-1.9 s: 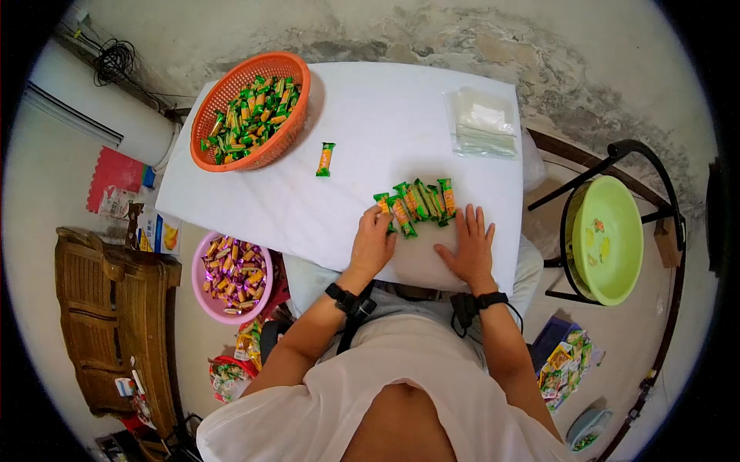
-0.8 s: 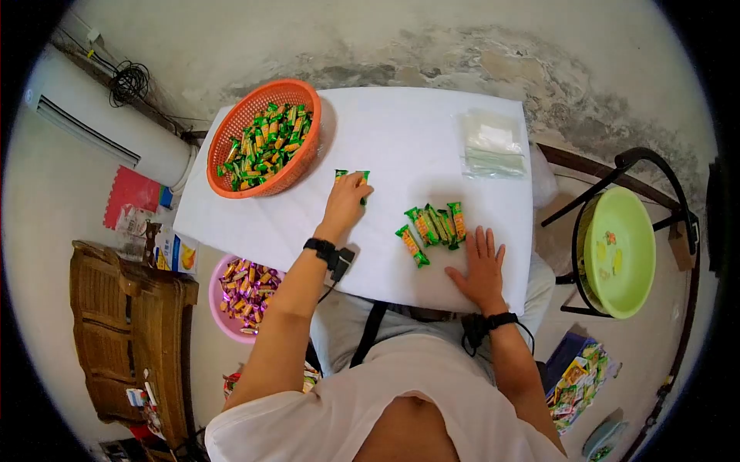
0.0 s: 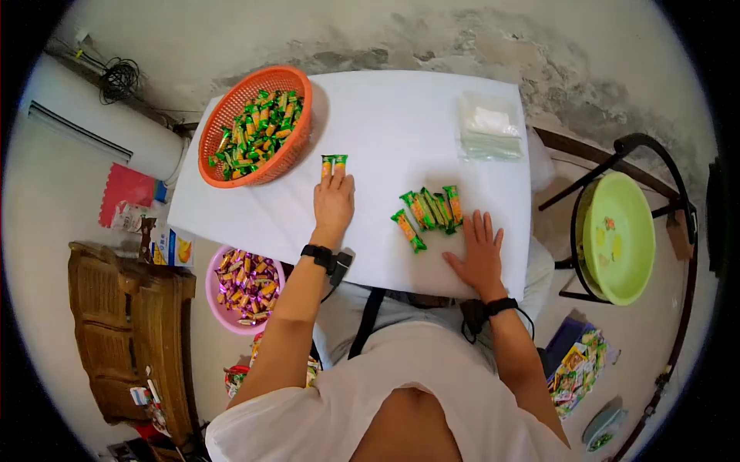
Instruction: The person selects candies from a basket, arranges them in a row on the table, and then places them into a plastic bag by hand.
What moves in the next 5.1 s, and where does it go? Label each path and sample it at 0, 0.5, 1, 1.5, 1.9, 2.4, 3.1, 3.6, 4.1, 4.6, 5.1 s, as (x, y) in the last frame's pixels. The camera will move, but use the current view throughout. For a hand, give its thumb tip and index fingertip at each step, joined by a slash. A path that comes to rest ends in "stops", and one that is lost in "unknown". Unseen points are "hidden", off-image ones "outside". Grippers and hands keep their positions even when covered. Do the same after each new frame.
green and orange wrapped candy: (408, 230) (411, 231) (391, 222) (371, 200) (359, 173) (351, 169) stops
green and orange wrapped candy: (414, 210) (414, 210) (414, 210) (414, 210) (414, 210) (414, 210) (414, 210) (390, 192) (377, 195) (386, 198) (381, 187)
green and orange wrapped candy: (424, 211) (424, 211) (424, 211) (424, 211) (424, 211) (424, 211) (424, 211) (413, 202) (410, 204) (405, 208) (408, 195)
left hand: (350, 186)/(348, 180) (401, 237)/(414, 226) (392, 229)/(385, 213) (368, 227)/(352, 209) (333, 207)/(321, 190) (337, 201)/(323, 183) (404, 220)/(397, 196) (402, 210)/(402, 194) (401, 212)/(394, 194) (400, 206)/(392, 189) (392, 196)/(388, 183)

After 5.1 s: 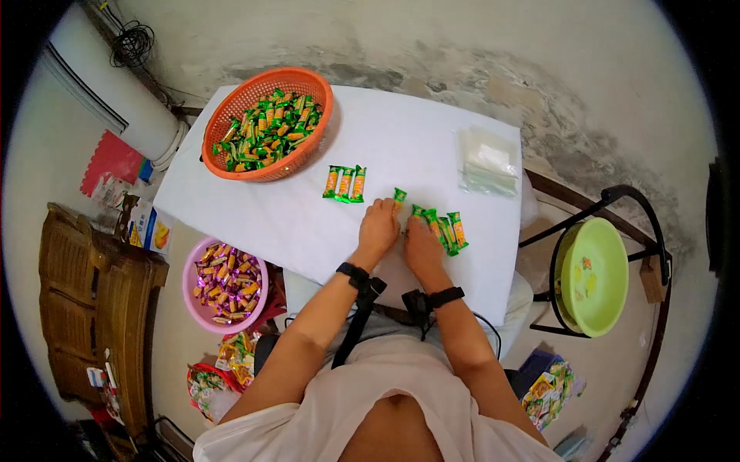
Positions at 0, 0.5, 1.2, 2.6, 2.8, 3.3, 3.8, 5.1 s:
green and orange wrapped candy: (397, 204) (372, 186) (370, 181) stops
green and orange wrapped candy: (415, 216) (403, 208) (379, 182) stops
green and orange wrapped candy: (436, 228) (436, 228) (436, 228) (414, 215) (409, 219) (413, 216) (402, 180) (393, 181)
green and orange wrapped candy: (447, 236) (447, 236) (447, 236) (444, 229) (443, 230) (437, 235) (427, 228) (414, 220)
left hand: (394, 215)/(392, 202) (377, 200)/(373, 193) (371, 197)/(367, 176) (409, 231)/(410, 220) (395, 227)/(393, 218) (405, 227)/(404, 212) (398, 187)/(397, 184) (402, 229)/(400, 216)
right hand: (409, 232)/(412, 221) (402, 229)/(396, 219) (381, 196)/(377, 189) (438, 247)/(452, 229) (441, 244)/(451, 231) (436, 244)/(446, 233) (427, 236)/(436, 227) (425, 207)/(426, 214)

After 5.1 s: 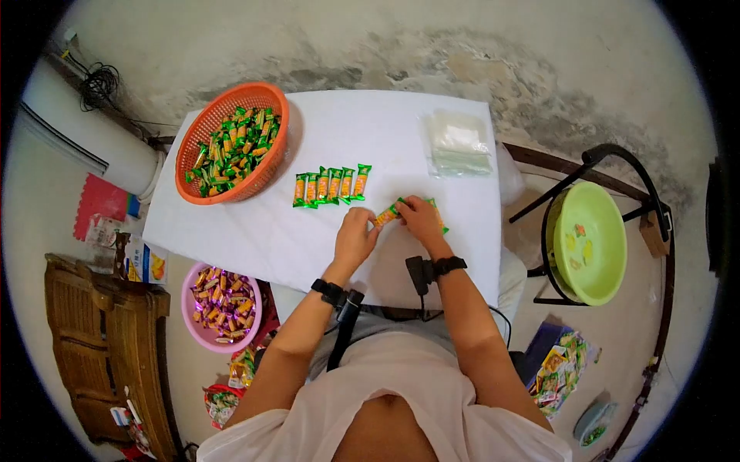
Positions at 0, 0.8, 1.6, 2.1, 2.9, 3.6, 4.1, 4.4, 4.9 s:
green and orange wrapped candy: (387, 215) (371, 175) (369, 180) (369, 180) (365, 183) stops
green and orange wrapped candy: (437, 216) (435, 216) (410, 219) (395, 180) hidden hidden hidden hidden (372, 182)
left hand: (376, 227)/(371, 213) (372, 192)/(373, 188) (387, 214)/(391, 204) (355, 203)/(356, 195) (334, 204)/(327, 162) (329, 202)/(332, 161) (327, 202)/(329, 165) (312, 203)/(304, 162) (313, 207)/(294, 172)
right hand: (396, 200)/(399, 207) (438, 224)/(449, 209) (423, 217)/(419, 214) (401, 191)/(406, 182) (355, 201)/(357, 158) (344, 202)/(344, 168) (343, 203)/(343, 168) (348, 202)/(351, 160) (366, 205)/(380, 163)

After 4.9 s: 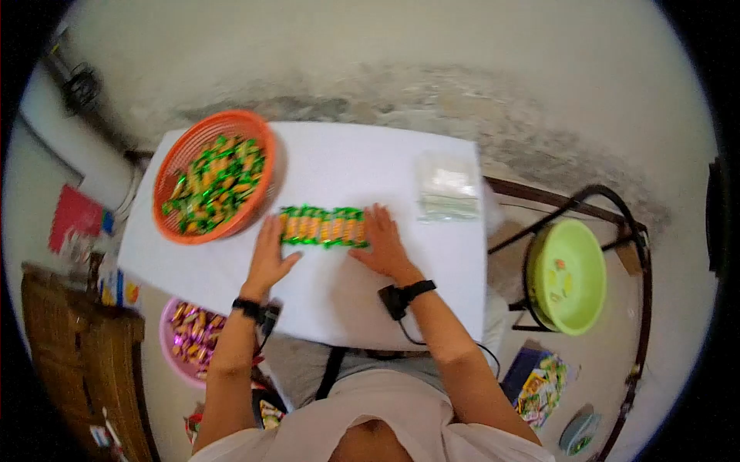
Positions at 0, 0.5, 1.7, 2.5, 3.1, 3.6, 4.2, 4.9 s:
clear plastic bag: hidden (444, 190) (388, 260) (384, 270) (388, 269) stops
left hand: (299, 251)/(279, 214) (310, 271)/(298, 250) (380, 265)/(384, 256) (380, 277)/(388, 272) (379, 278)/(381, 275) (378, 279)/(382, 278) stops
right hand: (354, 250)/(369, 207) (455, 197)/(455, 190) (391, 272)/(392, 267) (397, 279)/(395, 277) (389, 284)/(393, 280) (386, 285)/(390, 282) (393, 284)/(394, 282) (390, 295)/(394, 290)

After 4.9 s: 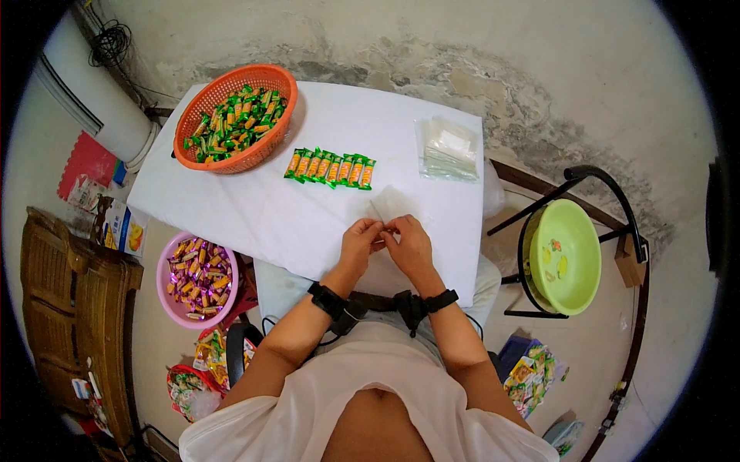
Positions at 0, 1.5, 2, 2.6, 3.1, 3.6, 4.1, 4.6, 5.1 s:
green and orange wrapped candy: (367, 174) (367, 174) (367, 174) (367, 174) (367, 174) (372, 177) (379, 221) (414, 217) (414, 214)
clear plastic bag: (390, 208) (387, 214) (394, 212) (411, 194) (417, 191) (417, 191) stops
left hand: (378, 220)/(381, 222) (364, 226)/(363, 222) (391, 254)/(399, 241) (416, 231)/(419, 207) (385, 221)/(387, 211) (371, 194)/(372, 191) (370, 239)/(376, 230) (402, 233)/(417, 222) (402, 224)/(402, 214)
right hand: (387, 230)/(391, 225) (401, 221)/(401, 214) (389, 234)/(387, 228) (416, 219)/(415, 216) (419, 220)/(420, 217) (422, 221)/(423, 216) (420, 219)/(422, 216) (419, 221)/(418, 216) (411, 226)/(417, 216)

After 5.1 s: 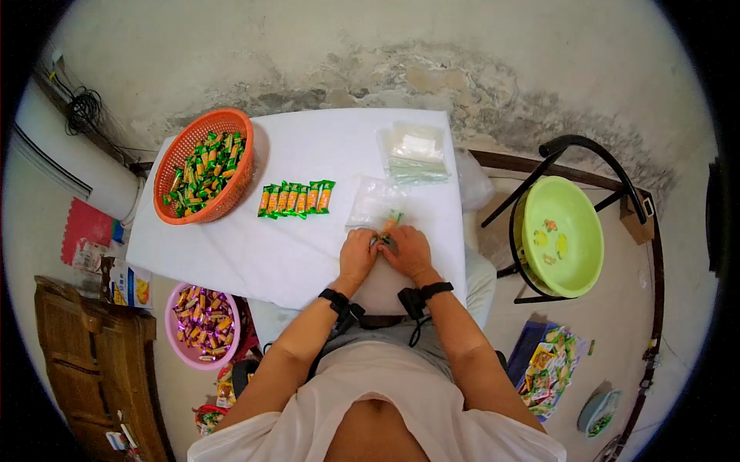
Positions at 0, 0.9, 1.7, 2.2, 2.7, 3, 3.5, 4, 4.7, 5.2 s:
green and orange wrapped candy: (325, 196) (325, 196) (325, 196) (326, 196) (331, 204) (370, 257) (381, 226) (384, 214) (387, 204) (385, 206)
green and orange wrapped candy: (387, 229) (396, 207) stops
left hand: (377, 241)/(375, 231) (371, 251)/(378, 239) (372, 253)/(376, 242) (327, 211)/(329, 202) (332, 223)/(335, 218) (360, 276)/(363, 269) (372, 245)/(378, 236) (372, 257)/(374, 251) (372, 261)/(374, 251) (323, 229)/(321, 214)
right hand: (385, 242)/(389, 230) (390, 226)/(389, 219) (391, 233)/(391, 221) (387, 240)/(387, 232) (387, 241)/(387, 235) (388, 238)/(388, 234) (388, 239)/(388, 234) (378, 237)/(378, 227) (388, 222)/(386, 218) (386, 241)/(386, 224)

